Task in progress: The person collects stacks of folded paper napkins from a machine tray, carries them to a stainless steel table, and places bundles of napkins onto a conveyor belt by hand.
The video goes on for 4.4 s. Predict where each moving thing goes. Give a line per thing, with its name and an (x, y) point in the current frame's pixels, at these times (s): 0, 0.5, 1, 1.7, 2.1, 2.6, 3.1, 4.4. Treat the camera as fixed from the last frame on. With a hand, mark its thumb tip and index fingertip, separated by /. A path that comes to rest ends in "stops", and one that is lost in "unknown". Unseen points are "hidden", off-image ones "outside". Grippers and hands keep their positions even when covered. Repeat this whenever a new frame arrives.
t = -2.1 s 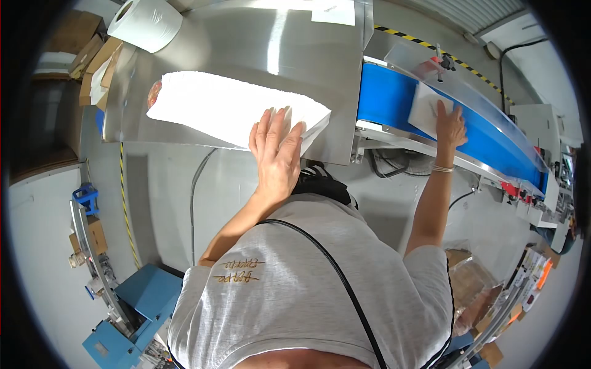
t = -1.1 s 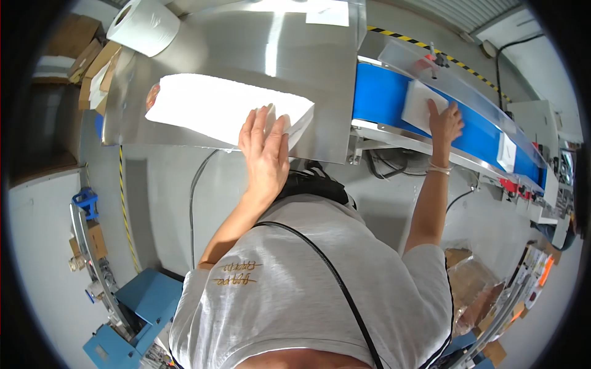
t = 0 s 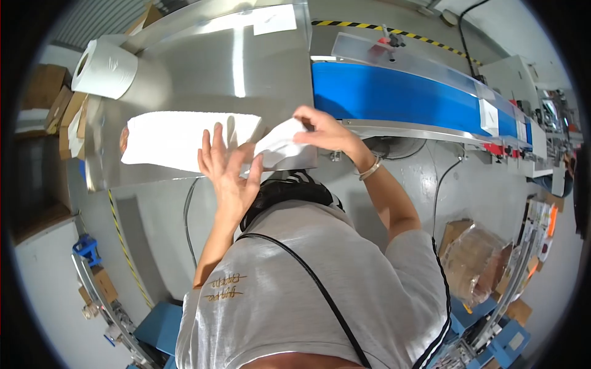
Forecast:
white napkin bundle: (280, 143) (497, 113) (497, 113) (497, 113) (497, 113) hidden hidden hidden
white napkin bundle: hidden (252, 141) (296, 113) (489, 117) (489, 117) (489, 117) (489, 117) hidden
white napkin bundle: hidden hidden hidden (280, 121) (409, 94) stops
white napkin bundle: hidden hidden hidden hidden (233, 141) (312, 106) (412, 94) (412, 94)
white napkin bundle: hidden hidden hidden hidden hidden hidden (251, 134) (455, 104)
left hand: (249, 158)/(249, 144) (233, 154)/(232, 138) (228, 150)/(224, 133) (223, 150)/(216, 134) (217, 151)/(217, 138) (211, 149)/(209, 134) (216, 152)/(218, 141) (193, 146)/(192, 132)
right hand: (297, 133)/(298, 120) (393, 84)/(409, 71) (317, 101)/(321, 94) (299, 110)/(304, 105) (364, 84)/(380, 70) (329, 92)/(336, 89) (256, 140)/(246, 110) (364, 77)/(380, 72)

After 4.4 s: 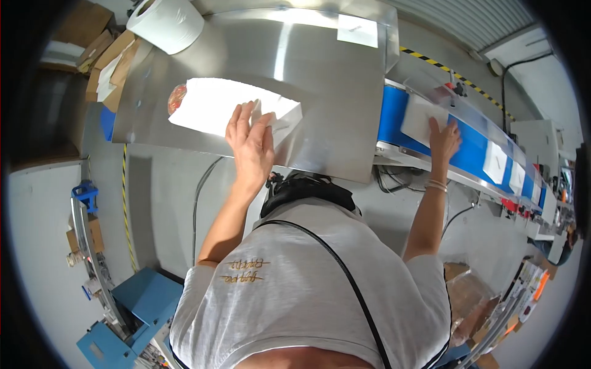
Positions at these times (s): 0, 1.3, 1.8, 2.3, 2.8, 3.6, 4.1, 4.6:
white napkin bundle: (423, 120) (515, 172) (515, 172) (515, 172) hidden hidden hidden hidden
white napkin bundle: hidden (316, 108) (430, 118) (478, 132) (478, 132) (478, 132) (478, 132) hidden
white napkin bundle: hidden hidden hidden (327, 110) (491, 141) stops
white napkin bundle: hidden hidden hidden hidden (266, 108) (431, 120) stops
white napkin bundle: hidden hidden hidden hidden hidden (150, 77) (367, 97) (476, 113)
left hand: (266, 130)/(271, 116) (248, 123)/(247, 103) (246, 123)/(251, 109) (241, 118)/(240, 100) (241, 122)/(247, 111) (232, 118)/(237, 107) (221, 112)/(221, 95) (223, 113)/(225, 99)
right hand: (428, 115)/(441, 114) (343, 109)/(347, 108) (406, 106)/(429, 98) (349, 108)/(355, 104) (337, 109)/(348, 84) (336, 107)/(344, 81) (384, 108)/(398, 103) (254, 111)/(253, 87)

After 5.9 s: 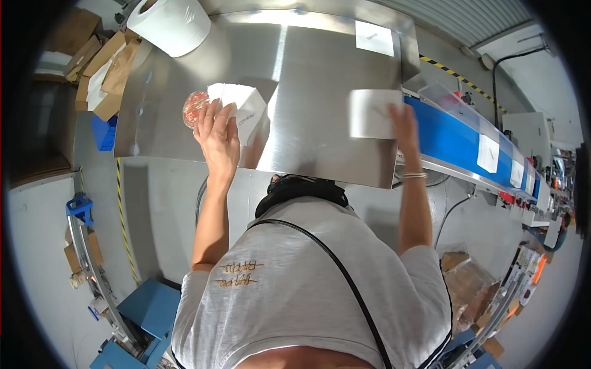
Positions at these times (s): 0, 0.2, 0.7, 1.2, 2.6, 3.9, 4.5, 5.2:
white napkin bundle: (374, 113) (430, 121) (473, 145) (473, 145) (473, 145) hidden hidden hidden
white napkin bundle: hidden (249, 113) (261, 113) (443, 132) (525, 178) hidden hidden hidden
white napkin bundle: hidden hidden (232, 97) (369, 127) (487, 152) (524, 267) hidden hidden
white napkin bundle: hidden hidden hidden (354, 123) (407, 134) (513, 252) (513, 252) hidden
left hand: (231, 121)/(232, 106) (232, 122)/(234, 108) (236, 117)/(215, 97) (335, 134)/(343, 115) (371, 139)/(382, 124) outside outside outside
right hand: (389, 107)/(392, 104) (428, 114)/(444, 113) (276, 113)/(270, 95) (452, 128)/(459, 127) (475, 147)/(489, 145) (353, 226)/(355, 227) (280, 280)/(281, 279) (242, 320)/(242, 317)

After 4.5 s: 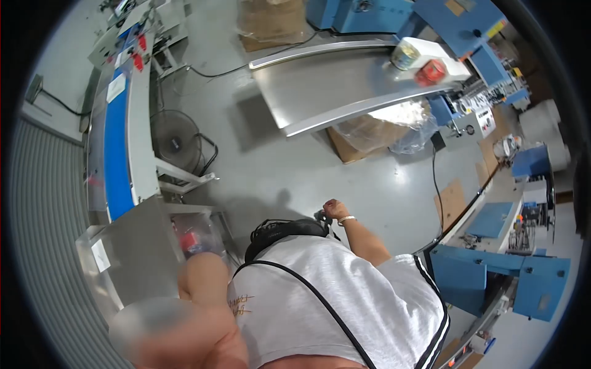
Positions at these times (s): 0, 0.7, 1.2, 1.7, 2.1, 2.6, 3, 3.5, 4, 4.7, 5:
left hand: outside (517, 249)/(521, 257) (515, 115)/(515, 113) (511, 86)/(508, 83) (515, 74)/(515, 76) (518, 77)/(520, 78) (515, 88)/(518, 86) (449, 37)/(449, 28) (407, 51)/(399, 39) unknown
right hand: (323, 209)/(326, 206) (404, 212)/(402, 212) (410, 174)/(409, 175) (439, 93)/(438, 91) (435, 77)/(433, 74) (430, 79)/(427, 77) stops

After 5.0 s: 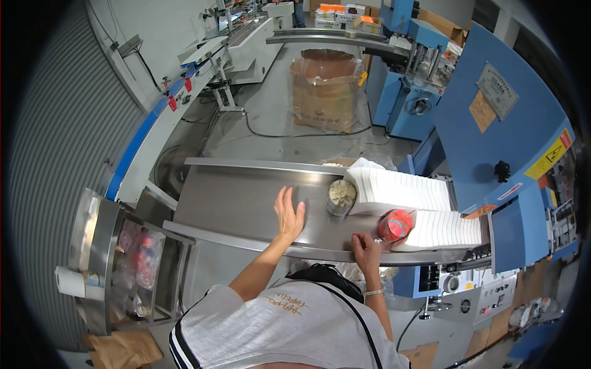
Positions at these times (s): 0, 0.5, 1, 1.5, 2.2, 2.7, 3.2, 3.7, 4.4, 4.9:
left hand: (302, 204)/(289, 188) (304, 204)/(292, 189) (305, 204)/(293, 189) (306, 206)/(294, 189) (342, 206)/(337, 182) (339, 203)/(347, 178) (344, 200)/(342, 180) (344, 200)/(344, 182) (385, 243)/(390, 223) (377, 235)/(381, 217)
right hand: (355, 237)/(355, 236) (356, 237)/(356, 236) (356, 237)/(357, 236) (356, 237)/(358, 235) (366, 234)/(368, 231) (381, 227)/(391, 215) (362, 244)/(366, 233) (375, 255)/(380, 250) (390, 255)/(397, 248) (387, 255)/(394, 245)

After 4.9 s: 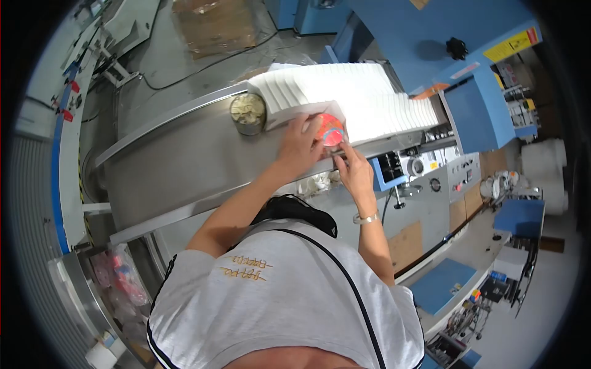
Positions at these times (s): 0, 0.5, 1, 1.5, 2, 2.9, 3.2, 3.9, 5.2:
jar with pale yellow contents: (248, 113) (252, 114) (254, 154) (254, 154) (254, 154) (254, 154) (254, 154) (254, 151) (348, 79)
long stack of white napkins: (319, 87) (319, 87) (319, 87) (321, 86) (318, 86) (311, 88) (257, 101) (171, 173) (271, 100)
left hand: (318, 141)/(315, 119) (265, 109)/(259, 94) (265, 107)/(265, 99) (261, 88)/(258, 86) (263, 88)/(251, 88) (275, 88)/(256, 91) (218, 101)/(221, 100) (138, 181)/(136, 167) (243, 103)/(231, 100)
right hand: (338, 159)/(342, 146) (327, 166)/(329, 155) (336, 157)/(336, 147) (384, 83)/(383, 80) (379, 68)/(380, 69) (356, 73)/(365, 75) (301, 77)/(313, 77) (204, 169)/(217, 157) (315, 77)/(327, 82)

